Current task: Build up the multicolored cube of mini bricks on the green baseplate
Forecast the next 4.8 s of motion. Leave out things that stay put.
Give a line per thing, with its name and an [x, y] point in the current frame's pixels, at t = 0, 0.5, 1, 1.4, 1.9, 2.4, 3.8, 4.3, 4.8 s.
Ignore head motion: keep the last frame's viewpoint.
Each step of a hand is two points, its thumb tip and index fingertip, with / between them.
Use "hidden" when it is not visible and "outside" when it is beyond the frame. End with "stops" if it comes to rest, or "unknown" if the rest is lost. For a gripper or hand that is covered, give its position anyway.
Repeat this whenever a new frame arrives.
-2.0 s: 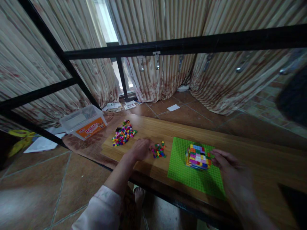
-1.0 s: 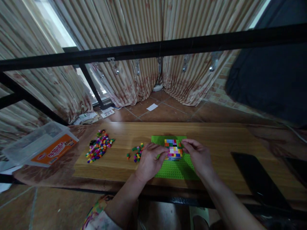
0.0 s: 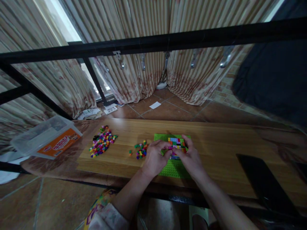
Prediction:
magenta mini brick: hidden hidden hidden hidden hidden hidden [164, 152] [170, 151] [170, 149]
left hand: [170, 151]/[172, 149] [171, 152]/[174, 151] [132, 148]/[134, 150] [136, 155]/[138, 157] [136, 152]/[137, 153] [134, 150]/[135, 152] [165, 152]/[167, 152] [172, 151]/[173, 151] [172, 152]/[170, 149]
right hand: [174, 146]/[181, 135] [174, 147]/[181, 136] [180, 143]/[184, 137] [180, 143]/[183, 138] [181, 142]/[182, 138] [181, 142]/[182, 139] [184, 141]/[183, 139] [184, 142]/[182, 139] [173, 147]/[180, 136]

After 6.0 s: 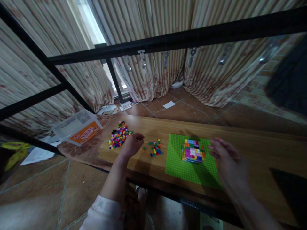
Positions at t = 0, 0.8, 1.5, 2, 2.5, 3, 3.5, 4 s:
left hand: [144, 141]/[146, 140] [151, 153]/[154, 150] [149, 148]/[153, 147] [145, 146]/[150, 143] [149, 147]/[152, 146] [151, 144]/[153, 144] [183, 153]/[184, 151] [187, 156]/[186, 151]
right hand: [214, 141]/[215, 140] [210, 144]/[211, 142] [209, 145]/[211, 145] [209, 146]/[209, 144] [208, 145]/[208, 144] [209, 143]/[209, 142] [197, 157]/[191, 151] [186, 156]/[182, 153]

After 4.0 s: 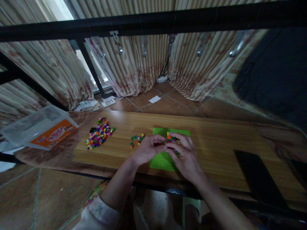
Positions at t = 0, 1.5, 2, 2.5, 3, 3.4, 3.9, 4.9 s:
left hand: [169, 148]/[168, 144] [170, 147]/[168, 146] [171, 147]/[169, 146] [149, 134]/[150, 135] [128, 141]/[132, 140] [131, 138]/[134, 138] [168, 146]/[168, 146] [174, 147]/[173, 151]
right hand: [168, 148]/[164, 146] [172, 148]/[168, 143] [172, 148]/[167, 143] [174, 147]/[171, 143] [179, 146]/[176, 144] [182, 143]/[180, 141] [173, 152]/[172, 145] [174, 153]/[171, 147]

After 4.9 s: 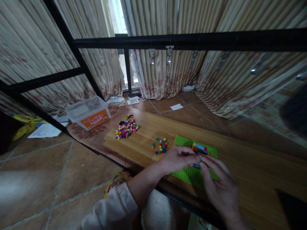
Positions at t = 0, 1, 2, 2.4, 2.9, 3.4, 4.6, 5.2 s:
left hand: [204, 159]/[200, 163] [193, 157]/[192, 161] [195, 157]/[191, 161] [169, 141]/[168, 146] [148, 146]/[153, 146] [158, 147]/[162, 148] [201, 161]/[197, 159] [204, 169]/[196, 165]
right hand: [201, 166]/[198, 158] [199, 161]/[196, 159] [199, 161]/[195, 159] [223, 156]/[221, 154] [219, 158]/[217, 157] [215, 157]/[213, 157] [202, 168]/[201, 161] [198, 170]/[195, 164]

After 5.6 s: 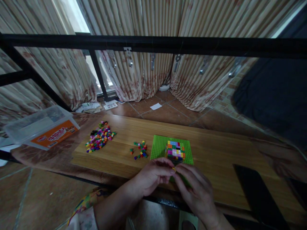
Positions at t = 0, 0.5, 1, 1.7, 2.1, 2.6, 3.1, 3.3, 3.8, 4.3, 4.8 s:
yellow mini brick: [174, 169] [176, 158] stops
yellow mini brick: hidden hidden hidden hidden hidden hidden hidden [154, 151] [169, 160] [174, 157] [176, 156]
left hand: [177, 173]/[173, 168] [166, 156]/[164, 158] [171, 155]/[168, 158] [153, 147]/[153, 150] [138, 154]/[143, 155] [139, 154]/[145, 154] [143, 150]/[144, 153] [154, 151]/[155, 152] [173, 159]/[169, 162] [173, 155]/[169, 163] [165, 153]/[165, 157]
right hand: [178, 176]/[173, 170] [179, 161]/[175, 157] [176, 157]/[174, 158] [187, 154]/[185, 153] [186, 153]/[185, 153] [185, 155]/[183, 155] [185, 155]/[184, 154] [180, 159]/[177, 157] [170, 165]/[167, 161] [177, 160]/[173, 159] [179, 157]/[176, 157]

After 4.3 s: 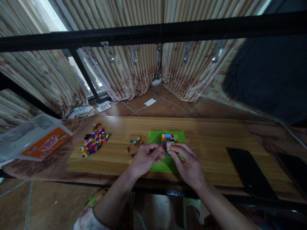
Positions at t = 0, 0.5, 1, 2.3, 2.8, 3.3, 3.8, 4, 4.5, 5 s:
blue mini brick: hidden hidden hidden [137, 154] [137, 154] [140, 152] [153, 144] [168, 152] [174, 150] [173, 149]
left hand: [166, 148]/[164, 156] [159, 146]/[160, 151] [164, 153]/[164, 152] [160, 153]/[161, 151] [128, 150]/[133, 148] [141, 153]/[144, 153] [152, 147]/[154, 144] [169, 155]/[171, 150] [159, 146]/[161, 141] [164, 147]/[164, 144]
right hand: [171, 152]/[167, 151] [173, 149]/[171, 149] [173, 149]/[171, 149] [186, 138]/[184, 141] [185, 140]/[184, 141] [182, 141]/[181, 144] [180, 143]/[179, 143] [172, 155]/[171, 150] [176, 151]/[174, 149] [173, 149]/[175, 148]

